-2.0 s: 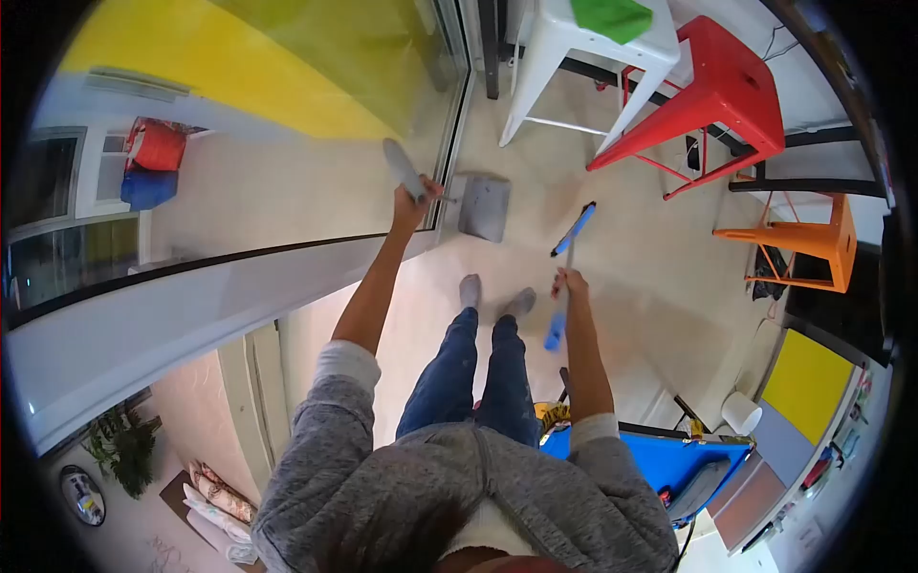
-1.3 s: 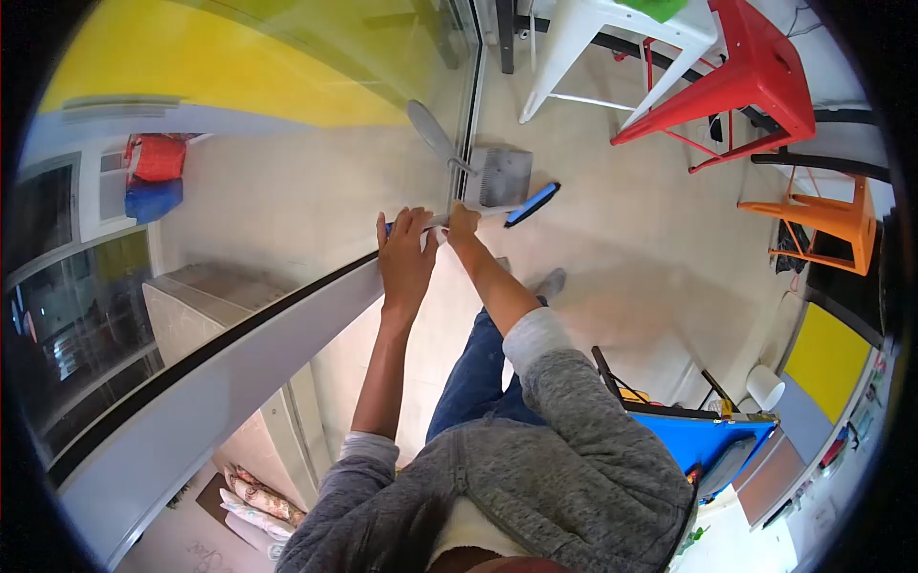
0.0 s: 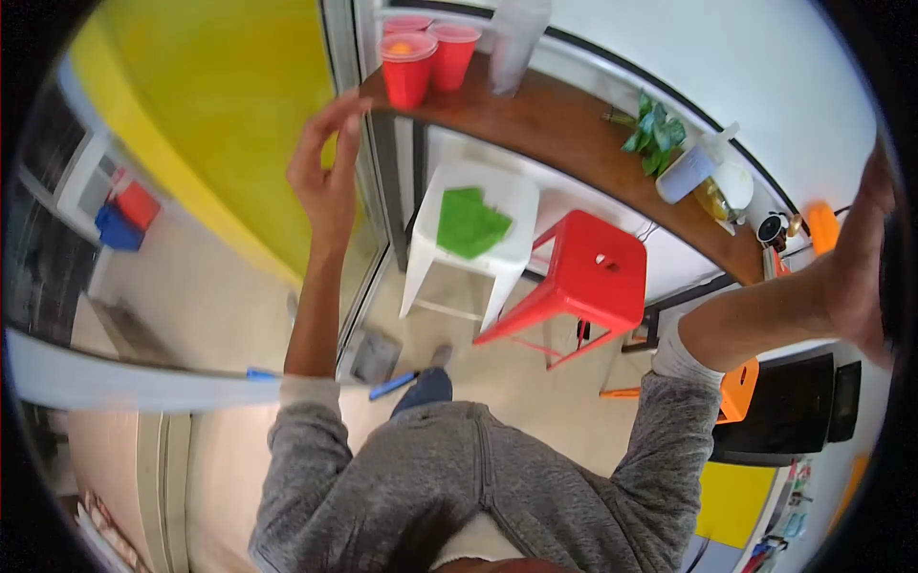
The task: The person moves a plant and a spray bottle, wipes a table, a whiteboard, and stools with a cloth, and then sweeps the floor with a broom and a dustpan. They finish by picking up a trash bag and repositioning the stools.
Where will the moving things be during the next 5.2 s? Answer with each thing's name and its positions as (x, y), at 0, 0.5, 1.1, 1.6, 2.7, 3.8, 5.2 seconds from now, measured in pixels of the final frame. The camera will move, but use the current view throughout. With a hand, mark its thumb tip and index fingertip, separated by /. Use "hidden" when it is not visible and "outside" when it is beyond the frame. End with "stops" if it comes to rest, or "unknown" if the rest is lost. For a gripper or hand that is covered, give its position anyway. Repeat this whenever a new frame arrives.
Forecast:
wrapped stack of clear plastic cups: (515, 43) (523, 32) (542, 48) (568, 62) (618, 157) (794, 445) (798, 508)
leafy green artificial plant: (653, 133) (653, 133) (653, 133) (645, 110) (657, 161) (784, 457) (790, 509)
clear spray bottle with pale blue label: (693, 166) (693, 166) (693, 166) (693, 166) (710, 178) (766, 518) outside
left hand: (353, 126)/(352, 106) (538, 83)/(494, 46) (555, 96)/(523, 65) (560, 122)/(554, 92) (607, 240)/(605, 200) (766, 463)/(767, 455) (777, 521)/(781, 512)

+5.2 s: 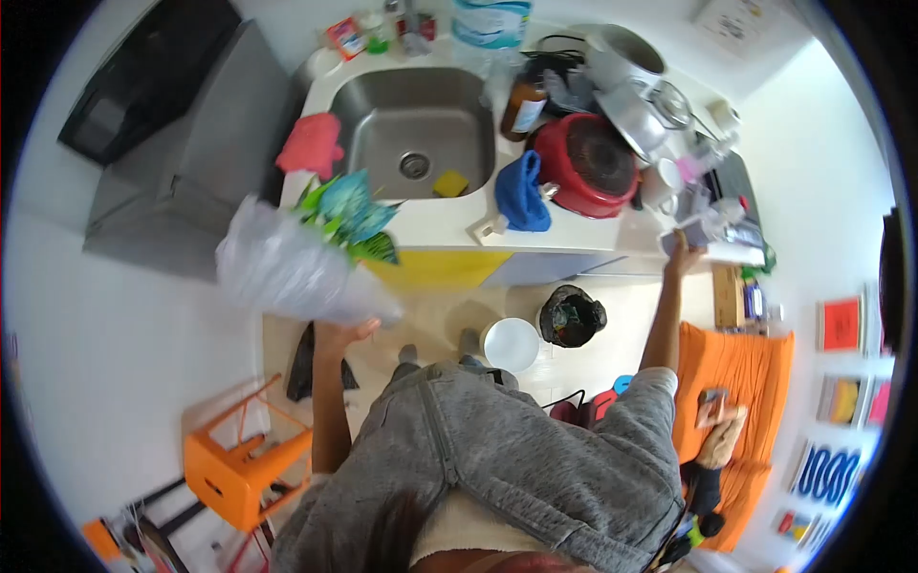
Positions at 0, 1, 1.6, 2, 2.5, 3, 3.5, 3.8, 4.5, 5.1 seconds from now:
wrapped stack of clear plastic cups: (301, 269) (646, 134) (703, 98) (690, 107) (703, 110) (703, 110) (703, 110) (703, 110) hidden hidden
leafy green artificial plant: (349, 215) (350, 186) (335, 242) (389, 226) (582, 165) (745, 106) hidden hidden hidden hidden
clear spray bottle with pale blue label: (701, 229) (718, 205) (718, 205) (718, 205) (718, 205) (718, 205) (718, 205) (718, 205) hidden hidden
left hand: (379, 325)/(355, 275) (393, 239)/(398, 222) (369, 275)/(375, 271) (413, 257)/(412, 254) (581, 222)/(584, 224) (470, 265)/(473, 260) (406, 265)/(407, 261) (385, 278)/(387, 275) (314, 443)/(315, 440) outside
right hand: (677, 228)/(697, 232) (596, 216)/(599, 172) (675, 118)/(701, 119) (669, 129)/(679, 126) (584, 234)/(577, 224) (724, 145)/(729, 133) unknown

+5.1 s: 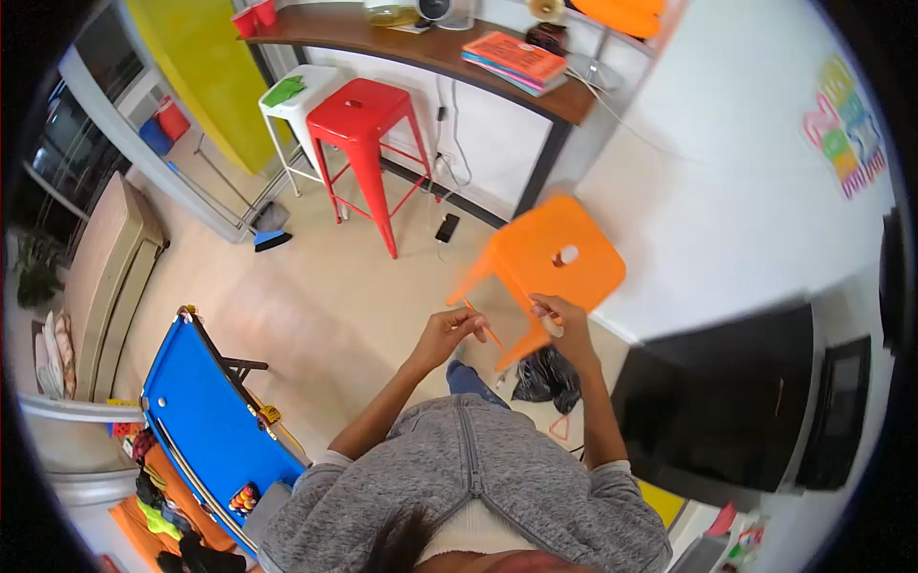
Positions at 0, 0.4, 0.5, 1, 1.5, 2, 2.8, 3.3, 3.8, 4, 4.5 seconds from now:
green cleaning cloth: (284, 90) (284, 90) (284, 90) (284, 90) (284, 90) (285, 91) (282, 31) (294, 33) (283, 34) stops
left hand: (479, 322)/(480, 324) (373, 190)/(374, 191) (349, 164)/(352, 166) (261, 126)/(264, 122) (228, 73)/(230, 70) (265, 104)/(269, 96) (244, 0)/outside (255, 9)/(262, 5) stops
right hand: (544, 312)/(538, 295) (443, 106)/(444, 110) (395, 83)/(397, 85) (324, 90)/(322, 90) (267, 73)/(265, 73) (283, 93)/(281, 89) (275, 14)/(281, 3) (272, 37)/(279, 25) (263, 37)/(263, 32) (274, 17)/(274, 19) (272, 10)/(274, 12)

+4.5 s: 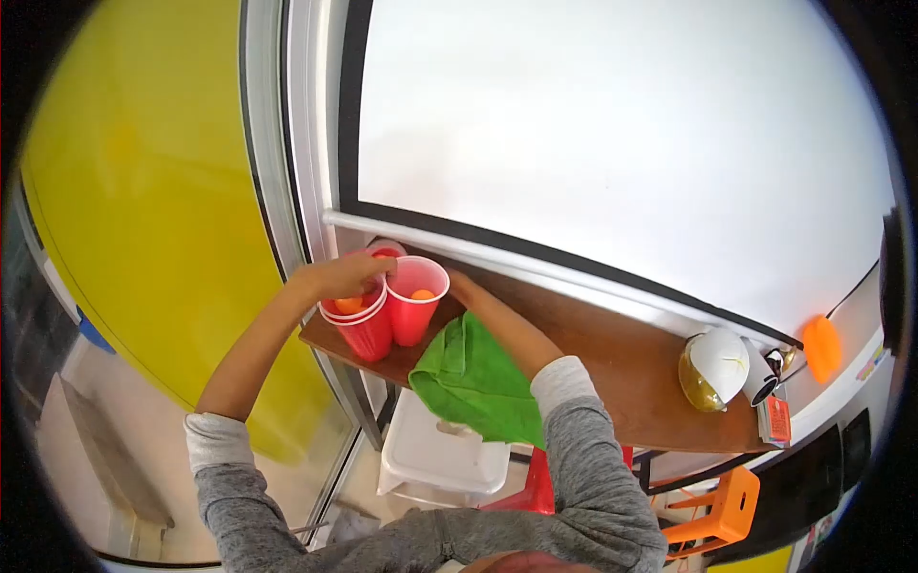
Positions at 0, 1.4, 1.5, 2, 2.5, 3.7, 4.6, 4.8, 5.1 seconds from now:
green cleaning cloth: (478, 382) (478, 382) (478, 382) (472, 384) (420, 284) (578, 414) (590, 248) (634, 188) (585, 189)
stacked red cups with orange balls: (360, 318) (313, 331) (342, 327) (286, 324) (310, 343) (361, 305) stops
red cup with an orange ball: (415, 298) (292, 278) (317, 275) (312, 269) (307, 263) (369, 241) (364, 247) stops
red cup with an orange ball: (384, 254) (378, 286) (401, 291) (316, 278) (364, 295) (416, 285) stops
left hand: (371, 285)/(387, 278) (285, 311)/(287, 289) (319, 305)/(330, 275) (276, 294)/(285, 273) (316, 306)/(329, 287) (371, 274)/(391, 261) (556, 250)/(548, 250) stops
right hand: (396, 277)/(384, 272) (384, 244)/(384, 252) (410, 249)/(409, 259) (441, 384)/(449, 342) (371, 274)/(375, 252) (575, 417)/(561, 396) (592, 240)/(571, 220) (627, 177)/(614, 150) (593, 167)/(572, 146)

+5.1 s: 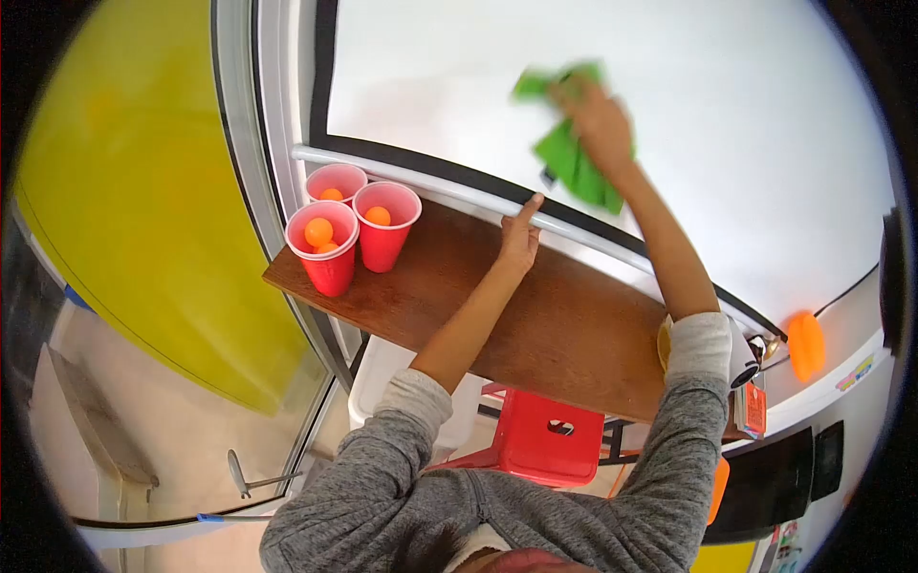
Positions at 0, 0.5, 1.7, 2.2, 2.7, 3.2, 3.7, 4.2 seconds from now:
green cleaning cloth: (574, 136) (576, 57) (638, 156) (585, 222) (664, 237) (622, 358) (529, 342) (548, 278)
left hand: (540, 198)/(531, 193) (539, 199)/(532, 194) (540, 202)/(534, 200) (540, 203)/(530, 200) (540, 201)/(537, 196) (604, 315)/(607, 294) (416, 320)/(415, 297) (355, 260)/(349, 239)
right hand: (583, 113)/(561, 89) (567, 40)/(552, 7) (630, 170)/(624, 139) (599, 190)/(576, 172) (636, 224)/(630, 196) (648, 327)/(633, 310) (488, 379)/(477, 339) (509, 258)/(529, 241)

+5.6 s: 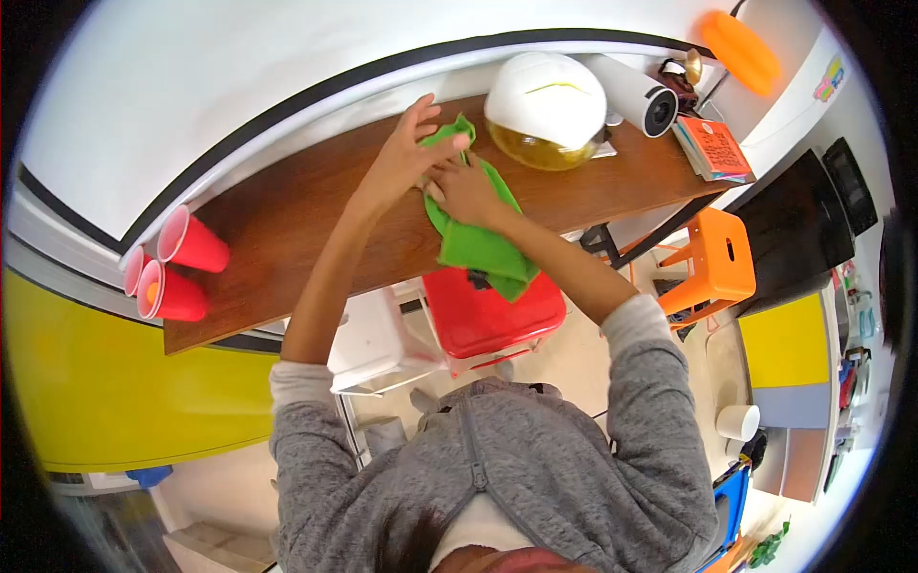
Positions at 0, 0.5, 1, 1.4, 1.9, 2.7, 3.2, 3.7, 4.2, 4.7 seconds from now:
green cleaning cloth: (476, 215) (623, 199) (591, 205) (672, 182) (745, 225) (756, 215) (749, 200) (750, 259) (696, 270) (715, 221)
round white and amber appliance: (545, 110) (541, 110) (529, 111) stops
stack of books with orange cover: (713, 149) (713, 149) (713, 149) (713, 149) (720, 150) (736, 158) (720, 148) (704, 196) (396, 198) (336, 213)
left hand: (458, 138)/(429, 99) (479, 71)/(485, 87) (471, 81)/(459, 78) (642, 202)/(657, 187) (719, 143)/(702, 140) (748, 177)/(732, 147) (730, 159)/(701, 125) (736, 234)/(709, 198) (376, 212)/(367, 207) (303, 207)/(279, 191)
right hand: (424, 188)/(418, 164) (621, 165)/(623, 137) (566, 217)/(562, 196) (657, 166)/(649, 154) (758, 185)/(754, 181) (758, 177)/(753, 165) (748, 165)/(742, 148) (747, 213)/(730, 197) (698, 228)/(681, 219) (727, 160)/(714, 160)

